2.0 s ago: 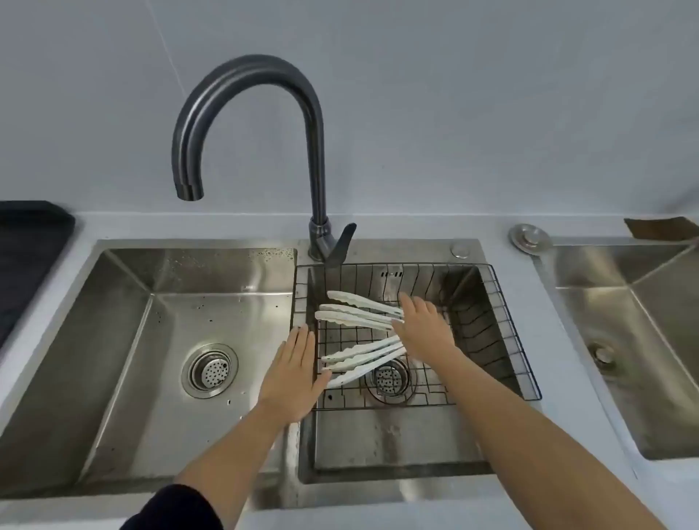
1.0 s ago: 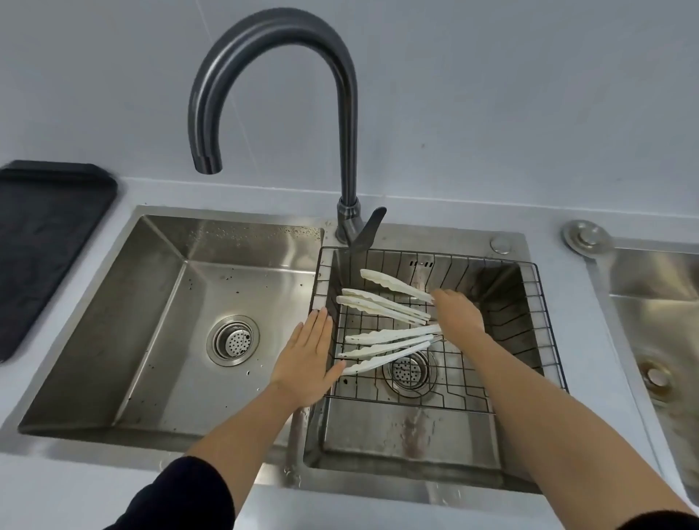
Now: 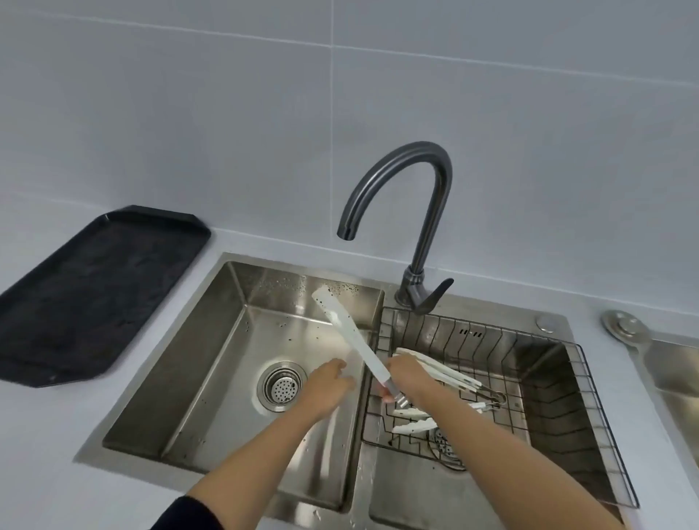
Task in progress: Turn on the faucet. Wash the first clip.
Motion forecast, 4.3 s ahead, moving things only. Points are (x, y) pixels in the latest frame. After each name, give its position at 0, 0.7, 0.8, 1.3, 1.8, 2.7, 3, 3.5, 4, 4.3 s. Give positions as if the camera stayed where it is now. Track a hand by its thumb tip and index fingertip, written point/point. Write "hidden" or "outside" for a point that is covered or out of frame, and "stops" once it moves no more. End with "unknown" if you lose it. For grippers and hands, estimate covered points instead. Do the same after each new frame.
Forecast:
white tongs with metal hinge: (358, 342) (325, 333) (328, 332) (329, 330) (329, 332) (332, 334) (335, 335) (333, 342) (332, 350) (327, 348)
left hand: (353, 381)/(347, 363) (332, 334)/(336, 339) (334, 334)/(338, 341) (332, 331)/(336, 341) (331, 332)/(336, 340) (336, 332)/(340, 341) (342, 333)/(342, 340) (330, 338)/(342, 344) (336, 348)/(335, 357) (329, 342)/(336, 349)
right hand: (387, 371)/(377, 376) (412, 305)/(420, 306) (439, 281)/(456, 280) (444, 282)/(436, 288) (443, 292)/(437, 293) (406, 294)/(401, 283) (351, 338)/(340, 327) (334, 329)/(337, 315) (334, 318)/(349, 305) (323, 328)/(336, 308)

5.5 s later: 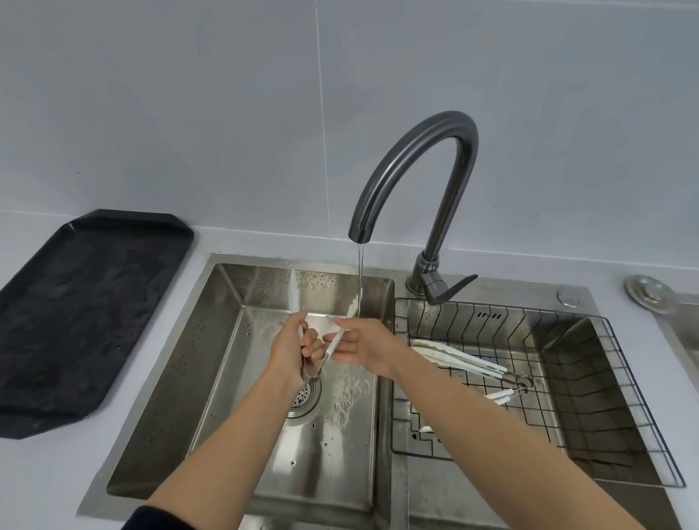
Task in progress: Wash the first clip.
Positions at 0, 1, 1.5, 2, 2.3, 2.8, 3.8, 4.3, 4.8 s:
white tongs with metal hinge: (319, 333) (338, 335) (343, 341) (343, 352) (337, 358) (333, 349) (313, 348) (319, 348) (334, 341)
left hand: (308, 313)/(303, 329) (357, 344)/(354, 337) (354, 342)/(353, 347) (335, 357)/(356, 373) (346, 354)/(344, 359) (344, 344)/(345, 347) (328, 352)/(319, 346) (318, 334)/(308, 322) (320, 310)/(312, 317)
right hand: (331, 323)/(328, 327) (333, 329)/(335, 328) (357, 325)/(353, 328) (336, 340)/(348, 317) (334, 324)/(349, 301) (328, 324)/(345, 300) (361, 289)/(357, 295) (353, 299)/(355, 294) (333, 297)/(362, 283)

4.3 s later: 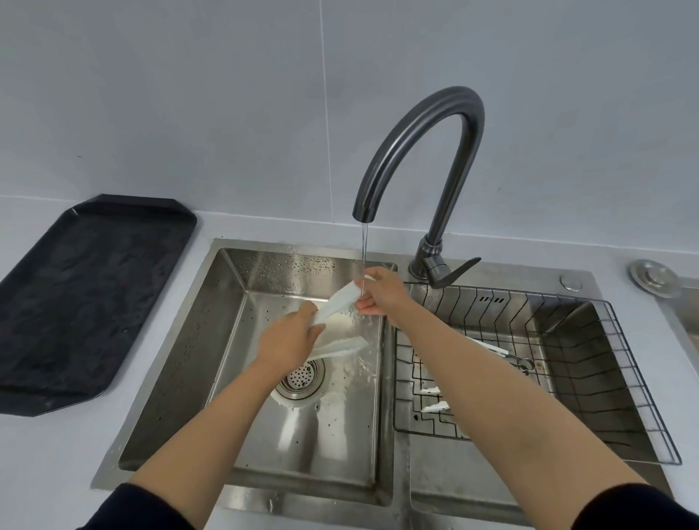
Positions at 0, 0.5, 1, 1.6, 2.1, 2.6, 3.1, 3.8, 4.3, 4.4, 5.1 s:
white tongs with metal hinge: (323, 330) (338, 323) (342, 329) (336, 325) (325, 324) (315, 319) (306, 298) (306, 295) (300, 298) (302, 298) (296, 289)
left hand: (322, 317)/(312, 305) (324, 292)/(316, 300) (329, 316)/(333, 333) (330, 314)/(337, 328) (319, 309)/(325, 326) (307, 300)/(311, 317) (287, 283)/(288, 291) (291, 312)/(285, 304) (278, 310)/(273, 300) (279, 310)/(274, 300) (277, 291)/(278, 281)
right hand: (357, 282)/(358, 277) (336, 280)/(365, 267) (371, 269)/(370, 282) (343, 295)/(360, 274) (363, 289)/(353, 278) (351, 275)/(343, 266) (359, 259)/(360, 267) (350, 292)/(364, 291) (356, 304)/(353, 307) (354, 308)/(354, 308) (354, 273)/(346, 275)

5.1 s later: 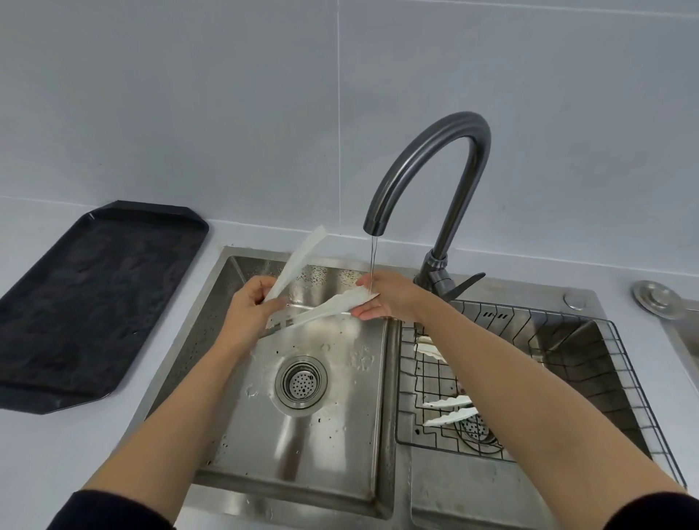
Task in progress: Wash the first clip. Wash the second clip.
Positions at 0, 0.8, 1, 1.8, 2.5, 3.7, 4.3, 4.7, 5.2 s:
white tongs with metal hinge: (305, 297) (329, 410) (331, 421) (342, 429) stops
white tongs with metal hinge: (464, 376) (464, 376) (464, 376) (464, 376) (471, 375) (361, 342) (361, 322) (361, 328) (350, 351)
left hand: (285, 299)/(287, 289) (316, 416)/(320, 418) (318, 431)/(322, 437) (358, 367)/(360, 357) (431, 389)/(402, 377) (361, 338)/(365, 344) (368, 326)/(374, 323) (358, 327)/(368, 336) (355, 349)/(355, 345)
right hand: (361, 285)/(353, 286) (342, 399)/(347, 386) (345, 408)/(353, 393) (368, 371)/(366, 361) (516, 373)/(507, 365) (388, 374)/(376, 380) (373, 328)/(362, 323) (353, 325)/(356, 314) (348, 314)/(362, 299)

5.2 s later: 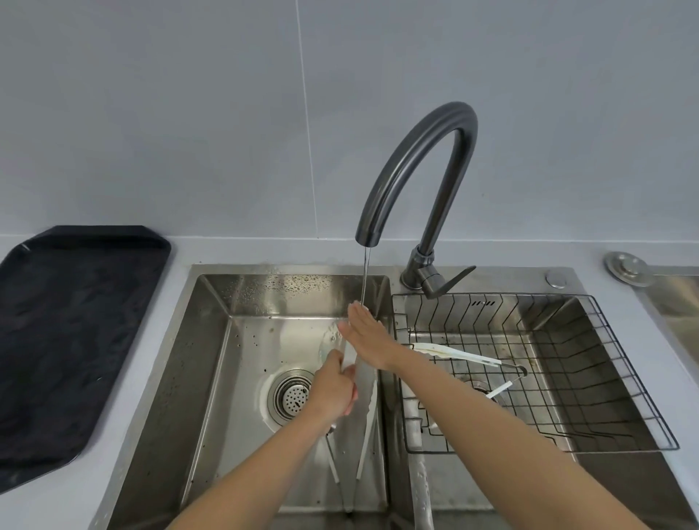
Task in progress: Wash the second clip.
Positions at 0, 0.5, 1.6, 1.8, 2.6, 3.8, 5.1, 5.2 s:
white tongs with metal hinge: (346, 364) (332, 355) (337, 354) (333, 352) (330, 350) (340, 348) (312, 344) (308, 343)
left hand: (353, 362)/(351, 357) (341, 356)/(343, 358) (335, 361)/(337, 370) (333, 352)/(337, 363) (332, 340)/(330, 343) (350, 349)/(348, 343) (319, 355)/(309, 360) (313, 356)/(303, 361)
right hand: (340, 325)/(352, 306) (327, 324)/(345, 303) (363, 281)/(357, 301) (371, 282)/(363, 291) (360, 321)/(348, 331) (340, 323)/(348, 307) (354, 316)/(351, 311) (360, 321)/(352, 319)

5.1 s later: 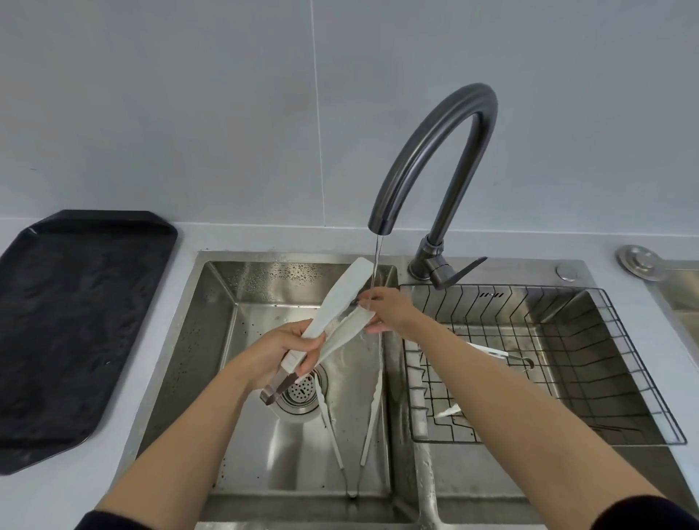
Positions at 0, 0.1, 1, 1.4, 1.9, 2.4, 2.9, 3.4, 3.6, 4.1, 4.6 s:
white tongs with metal hinge: (320, 332) (316, 331) (314, 312) (313, 308) (291, 314) (352, 326) (359, 333) (332, 341) (325, 352) (327, 356) (330, 374)
left hand: (328, 344)/(318, 349) (322, 345)/(311, 349) (312, 319)/(300, 321) (313, 315)/(303, 316) (281, 296)/(283, 295) (349, 321)/(350, 333) (358, 326)/(360, 338) (333, 339)/(335, 343) (326, 353)/(335, 356) (315, 352)/(325, 355) (318, 368)/(327, 370)
right hand: (361, 305)/(358, 301) (368, 311)/(359, 308) (342, 314)/(374, 317) (351, 315)/(374, 317) (351, 313)/(340, 308) (383, 280)/(390, 260) (371, 294)/(383, 280) (366, 306)/(366, 304) (352, 321)/(360, 310) (355, 284)/(350, 283) (358, 343)/(367, 337)

